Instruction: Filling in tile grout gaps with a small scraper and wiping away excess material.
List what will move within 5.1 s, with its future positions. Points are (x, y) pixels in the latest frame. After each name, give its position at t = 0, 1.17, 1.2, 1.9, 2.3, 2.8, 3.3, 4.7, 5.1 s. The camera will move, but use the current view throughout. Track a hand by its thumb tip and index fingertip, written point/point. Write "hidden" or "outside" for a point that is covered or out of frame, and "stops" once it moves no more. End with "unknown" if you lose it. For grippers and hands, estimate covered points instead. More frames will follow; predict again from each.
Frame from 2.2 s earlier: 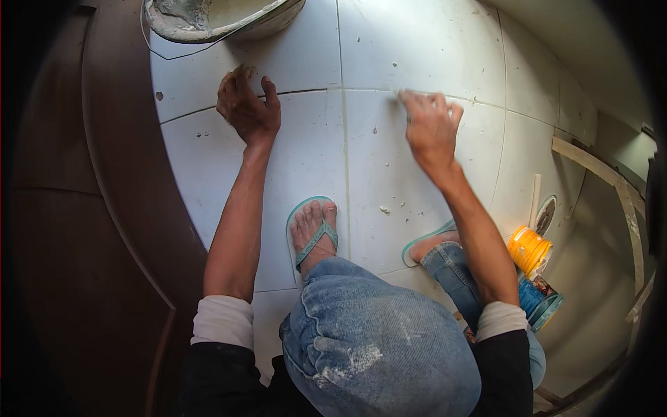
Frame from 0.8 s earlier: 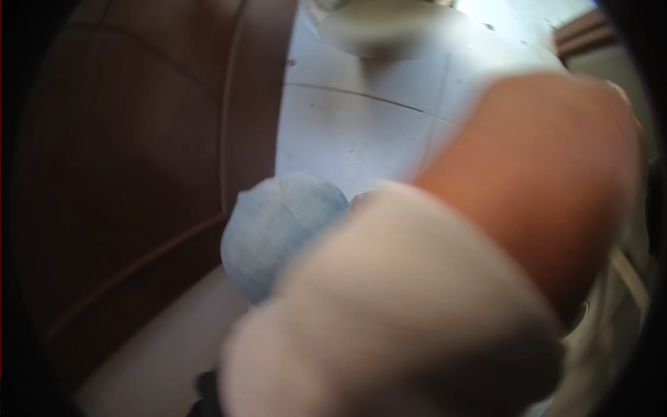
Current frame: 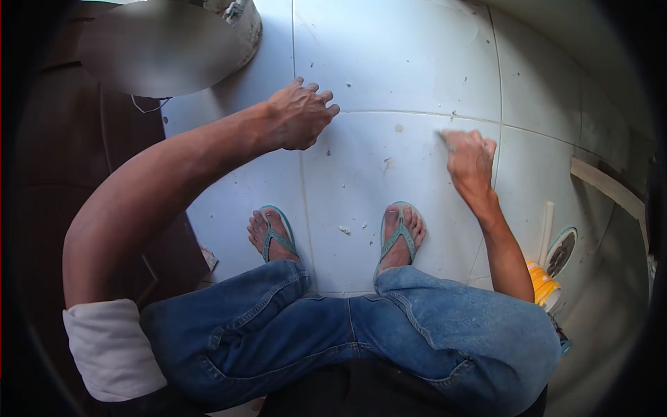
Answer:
small green-handled scraper: (445, 140) (452, 121) (450, 125) (448, 130) (435, 138) (439, 114) (424, 134) (495, 146) (502, 131)
left hand: (312, 131)/(322, 110) (334, 120)/(357, 107) (334, 119)/(357, 107) (334, 121)/(358, 107) (329, 122)/(355, 107) (328, 121)/(355, 106) (329, 123)/(357, 107) (321, 128)/(352, 107) (326, 132)/(357, 107)
right hand: (459, 144)/(447, 130) (466, 142)/(452, 122) (466, 144)/(452, 124) (459, 144)/(449, 127) (445, 153)/(432, 135) (450, 135)/(439, 115) (431, 146)/(425, 134) (500, 160)/(492, 143) (501, 140)/(497, 131)

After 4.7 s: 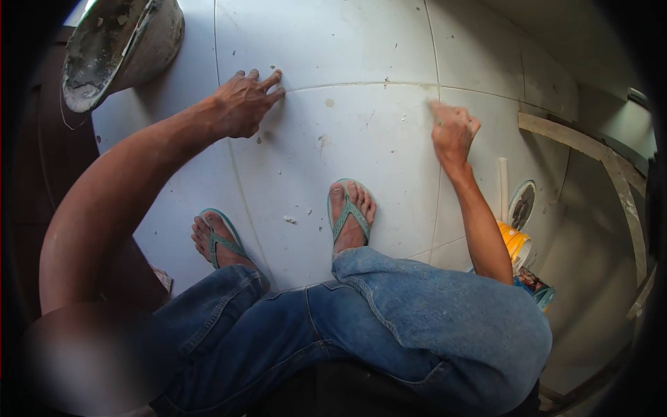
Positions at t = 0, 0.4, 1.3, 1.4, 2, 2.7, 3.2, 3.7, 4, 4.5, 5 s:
small green-handled scraper: (432, 106) (437, 90) (413, 112) (435, 97) (415, 106) (433, 96) (416, 106) (418, 79) (412, 94) (393, 87) (379, 109)
left hand: (248, 116)/(277, 90) (253, 119)/(283, 88) (254, 137)/(277, 90) (257, 136)/(282, 89) (253, 135)/(279, 90) (248, 127)/(281, 87) (245, 130)/(277, 90) (246, 127)/(279, 87) (245, 126)/(278, 87) (249, 130)/(281, 88) (248, 133)/(275, 89)
right hand: (440, 119)/(429, 104) (438, 99)/(433, 91) (423, 118)/(411, 102) (440, 102)/(430, 84) (432, 123)/(419, 102) (441, 108)/(429, 93) (428, 111)/(416, 98) (431, 85)/(418, 68) (418, 106)/(403, 95) (405, 107)/(390, 90) (393, 117)/(375, 102)

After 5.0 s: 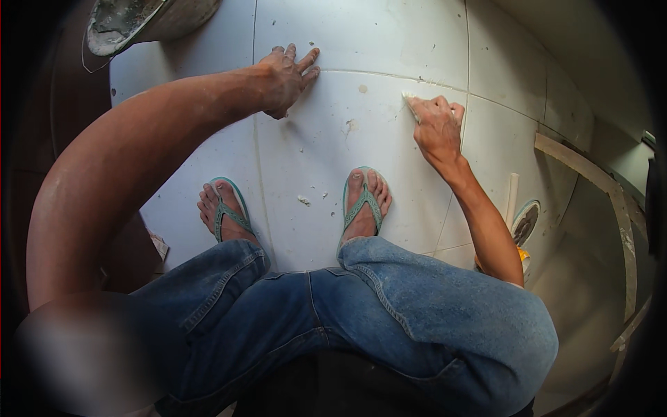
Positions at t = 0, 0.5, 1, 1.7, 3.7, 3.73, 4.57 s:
small green-handled scraper: (411, 105) (428, 110) (445, 87) (439, 94) outside outside (398, 109)
left hand: (277, 106)/(311, 66) (275, 102)/(313, 66) (276, 106)/(315, 66) (275, 104)/(315, 64) (177, 24)/outside (178, 24)/outside (193, 5)/outside
right hand: (424, 115)/(408, 98) (442, 112)/(433, 101) (460, 106)/(450, 84) (448, 101)/(442, 100) outside outside (401, 115)/(394, 110)

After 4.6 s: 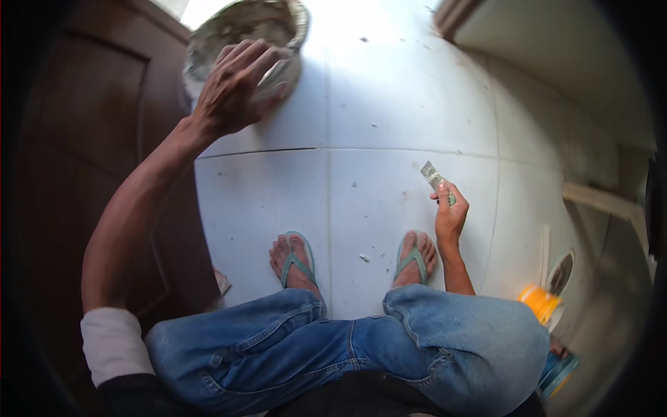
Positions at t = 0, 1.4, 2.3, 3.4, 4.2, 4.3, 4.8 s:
small green-handled scraper: (436, 179) (485, 156) (479, 158) (459, 148) (449, 160) (434, 148) (435, 168)
left hand: (281, 89)/(286, 57) (396, 170)/(396, 139) (401, 168)/(404, 138) unknown
right hand: (438, 184)/(433, 180) (491, 165)/(488, 155) (488, 166)/(478, 157) (464, 153)/(454, 144) (450, 161)/(440, 153) (442, 154)/(433, 148) (446, 169)/(433, 163)

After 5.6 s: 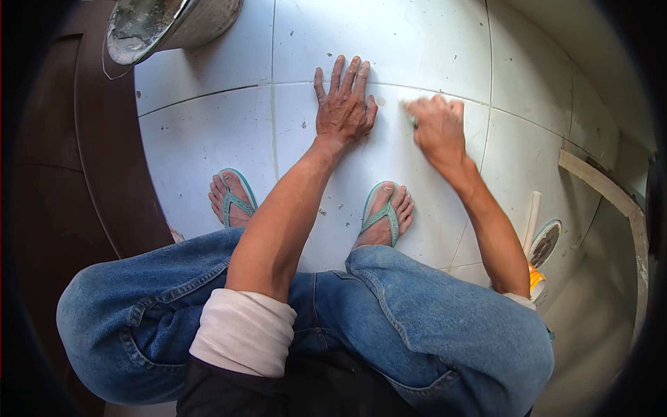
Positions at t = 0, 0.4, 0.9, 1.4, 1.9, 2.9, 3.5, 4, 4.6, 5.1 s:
small green-handled scraper: (410, 114) (413, 125) (425, 165) (457, 159) (491, 120) (470, 129) (495, 121) (491, 127) (476, 127) (508, 116)
left hand: (369, 100)/(365, 63) (369, 100)/(365, 63) (397, 106)/(416, 77) (457, 104)/(472, 79) (406, 101)/(415, 67) (409, 100)/(416, 68) unknown
right hand: (424, 115)/(409, 107) (428, 128)/(412, 120) (429, 169)/(422, 162) (457, 163)/(454, 157) (500, 123)/(489, 113) (482, 130)/(483, 126) (490, 124)/(488, 127) (500, 126)/(497, 128) (485, 126)/(489, 129) (501, 113)/(506, 121)

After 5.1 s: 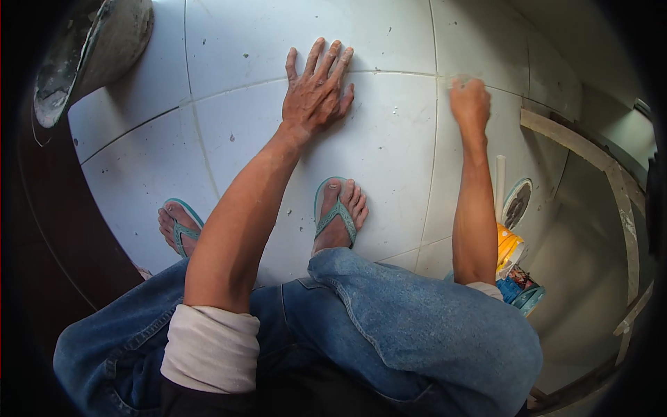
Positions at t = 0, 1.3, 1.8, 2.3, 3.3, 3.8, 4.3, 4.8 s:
small green-handled scraper: (456, 82) (434, 103) (431, 93) (404, 125) hidden hidden hidden (445, 81)
grout bucket with wire handle: (91, 50) (91, 50) (91, 50) (91, 50) (85, 31) (91, 32) (85, 40) (85, 40)
left hand: (349, 85)/(351, 48) (350, 86)/(351, 48) (351, 86)/(352, 49) (335, 71)/(322, 35) (112, 52)/(121, 62) (123, 46)/(128, 61) (146, 52)/(154, 54) (234, 13)/(237, 10)
right hand: (448, 81)/(455, 88) (447, 103)/(431, 92) (438, 99)/(424, 87) (413, 125)/(404, 116) (89, 14)/(96, 7) (131, 6)/outside unknown

